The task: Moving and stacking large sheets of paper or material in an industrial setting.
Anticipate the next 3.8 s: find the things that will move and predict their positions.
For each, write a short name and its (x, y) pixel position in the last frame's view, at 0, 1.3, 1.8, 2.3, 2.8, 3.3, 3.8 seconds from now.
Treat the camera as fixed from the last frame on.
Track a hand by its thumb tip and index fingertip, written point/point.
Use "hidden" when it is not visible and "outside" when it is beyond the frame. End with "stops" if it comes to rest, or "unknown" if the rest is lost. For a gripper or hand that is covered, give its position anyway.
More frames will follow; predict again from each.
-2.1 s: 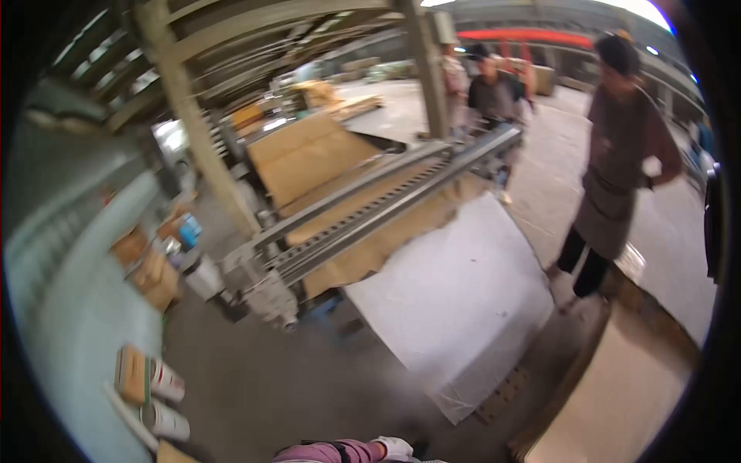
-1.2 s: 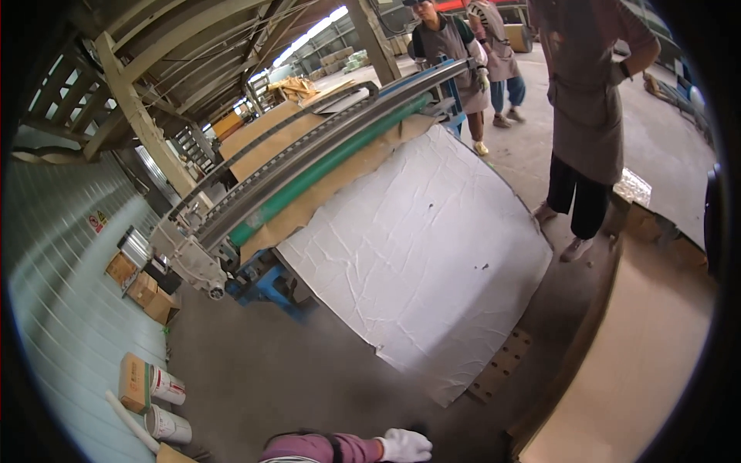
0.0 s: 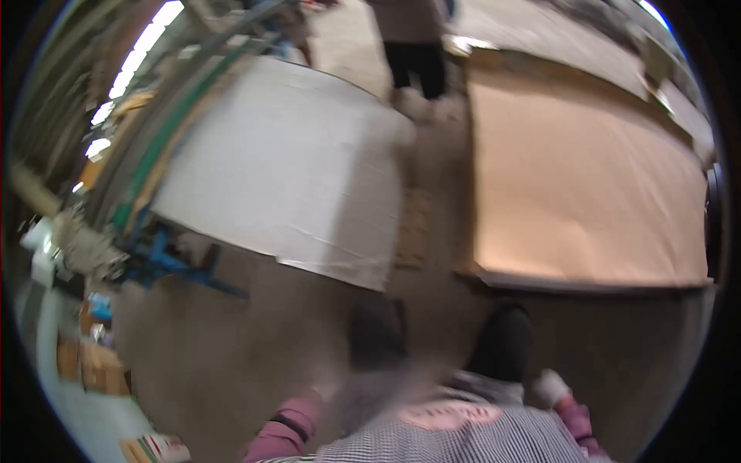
large brown paper sheet with tape: (195, 127) (195, 127) (195, 127) (195, 127) (195, 127) (219, 176) (230, 138)
left hand: (347, 381)/(338, 377) (329, 335)/(335, 341) (302, 254)/(301, 251) (274, 266)/(280, 273) (202, 274)/(207, 279) (202, 263)/(205, 258) (194, 207)/(199, 203)
right hand: (535, 372)/(535, 367) (576, 306)/(575, 317) (378, 303)/(373, 292) (511, 298)/(502, 293) (479, 279)/(473, 277) (458, 281)/(455, 281) (483, 303)/(477, 299)

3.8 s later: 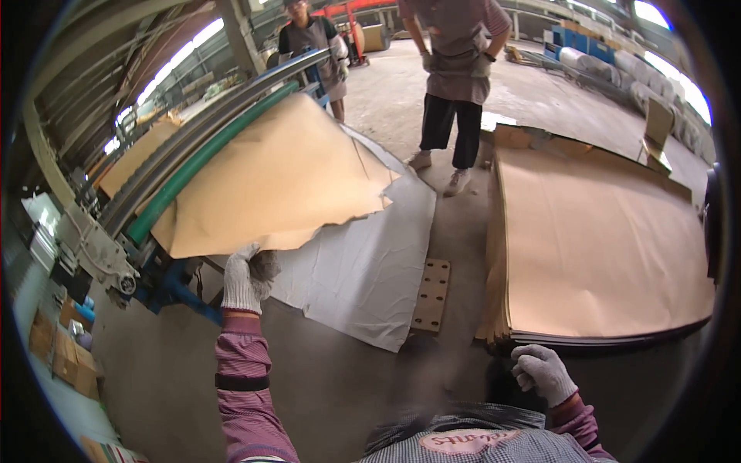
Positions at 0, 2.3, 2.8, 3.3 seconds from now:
large brown paper sheet with tape: (278, 179) (535, 161) (530, 208) (426, 206)
left hand: (252, 244)/(257, 241) (222, 221)/(280, 214) (415, 280)/(428, 277) (511, 311)/(518, 309)

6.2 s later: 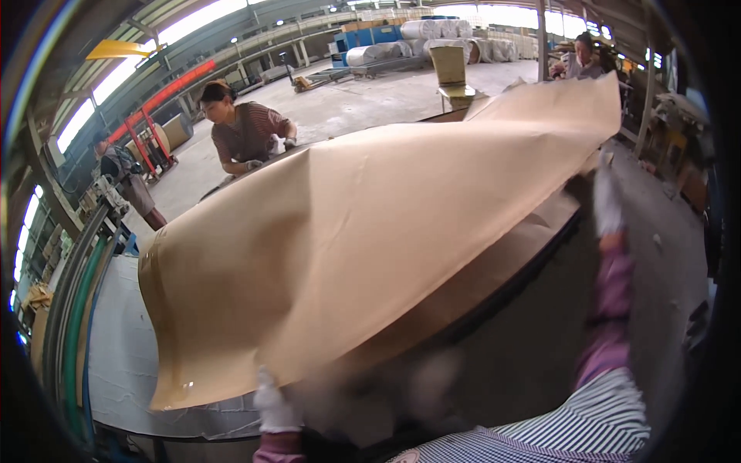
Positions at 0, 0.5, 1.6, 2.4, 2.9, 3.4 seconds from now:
large brown paper sheet with tape: (370, 226) (389, 243) (375, 240) (416, 201) stops
large brown paper sheet: hidden (89, 321) (89, 321) (132, 368) (94, 285) (106, 304)
left hand: (258, 370)/(272, 364) (302, 398)/(297, 394) (250, 421)/(259, 426) (197, 391)/(201, 395) (81, 234)/(89, 230) (243, 293)/(266, 294)
right hand: (587, 161)/(572, 169) (527, 247)/(519, 251) (478, 301)/(477, 307) (282, 389)/(285, 391) (234, 412)/(235, 404) (256, 268)/(254, 308)

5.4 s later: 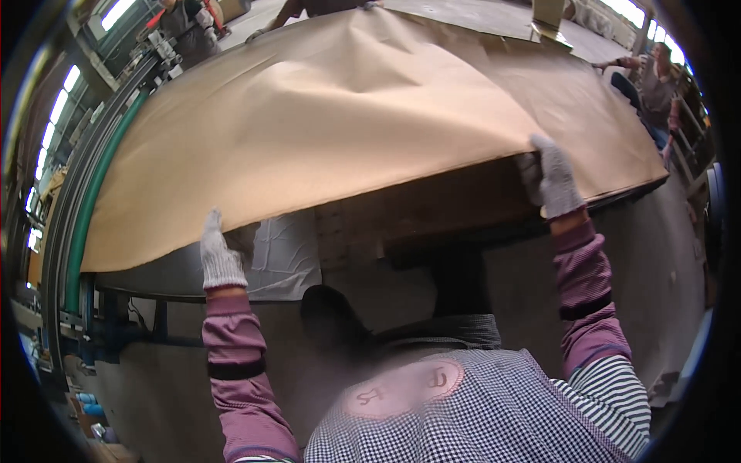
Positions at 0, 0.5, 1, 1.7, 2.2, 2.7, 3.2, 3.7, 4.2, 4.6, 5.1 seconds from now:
large brown paper sheet: (324, 127) (336, 104) (356, 129) (426, 136) (448, 144) (448, 150) (446, 152) (455, 150) (490, 128) stops
large brown paper sheet: hidden hidden hidden (146, 184) (146, 184) (146, 184) (146, 184) (146, 184) (164, 184) (159, 113) (233, 121)
left hand: (218, 205)/(230, 200) (233, 219)/(245, 204) (183, 233)/(186, 230) (386, 250)/(383, 238) (305, 257)/(308, 255) (314, 229)/(315, 234) (326, 219)/(333, 222) (307, 248)/(311, 251) (212, 272)/(214, 270) (110, 201)/(121, 199) (268, 255)/(275, 252)
right hand: (532, 137)/(528, 141) (604, 113)/(602, 116) (650, 107)/(651, 95) (505, 212)/(509, 203) (532, 218)/(532, 218) (530, 215)/(530, 217) (543, 219)/(544, 222) (540, 213)/(539, 215) (420, 201)/(420, 201) (327, 264)/(326, 235) (302, 223)/(304, 220)

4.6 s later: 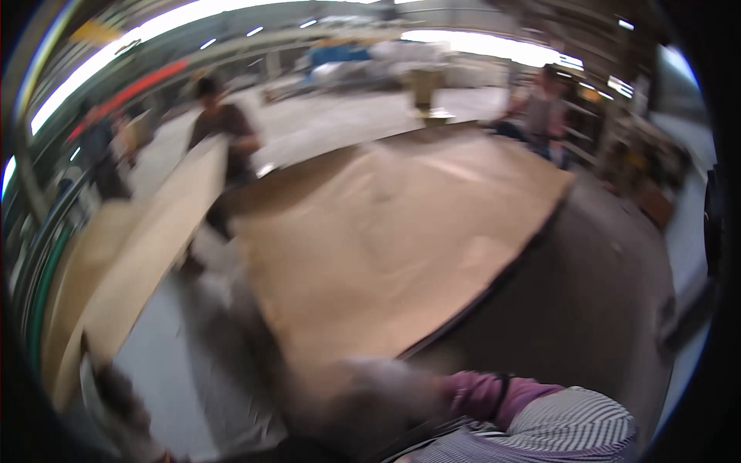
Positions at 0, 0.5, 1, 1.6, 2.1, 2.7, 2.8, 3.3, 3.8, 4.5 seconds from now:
large brown paper sheet: (127, 266) (236, 285) (288, 272) (305, 261) (333, 228) (333, 241) (326, 245) (347, 257) (346, 279) (387, 258)
left hand: (96, 363)/(109, 364) (287, 402)/(288, 397) (269, 410)/(265, 398) (240, 427)/(253, 417) (205, 422)/(206, 422) (138, 427)/(140, 426) (132, 426)/(133, 424) (156, 435)/(161, 429) (259, 415)/(263, 411) (315, 403)/(317, 401)
right hand: (344, 391)/(331, 369) (314, 365)/(305, 361) (396, 331)/(392, 341) (406, 311)/(401, 327) (478, 254)/(467, 270) (477, 238)/(471, 251) (480, 228)/(474, 241) (518, 239)/(516, 245) (580, 228)/(570, 229) (502, 274)/(501, 274)

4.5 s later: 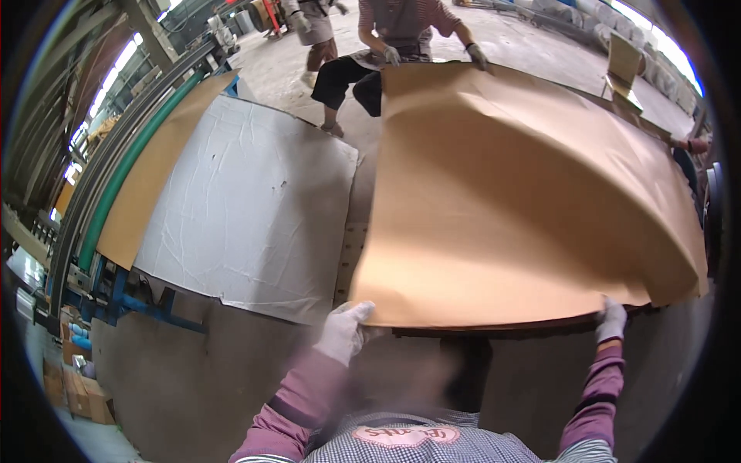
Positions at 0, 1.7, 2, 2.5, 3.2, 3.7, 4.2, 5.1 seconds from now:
large brown paper sheet: (521, 203) (539, 189) (700, 234) stops
large brown paper sheet: (156, 174) (156, 174) (211, 200) (225, 115) (386, 134) (527, 189) (489, 188) (439, 170)
left hand: (370, 302)/(374, 302) (381, 274)/(362, 259) (245, 295)/(254, 296) (160, 185)/(180, 196) (368, 304)/(372, 312) (344, 298)/(360, 297) (314, 300)/(329, 306) (189, 270)/(200, 268)
right hand: (606, 295)/(606, 295) (618, 305)/(617, 315) (487, 277)/(484, 279) (368, 342)/(364, 320) (418, 308)/(409, 311) (523, 303)/(504, 317) (482, 299)/(467, 310) (495, 299)/(491, 292)

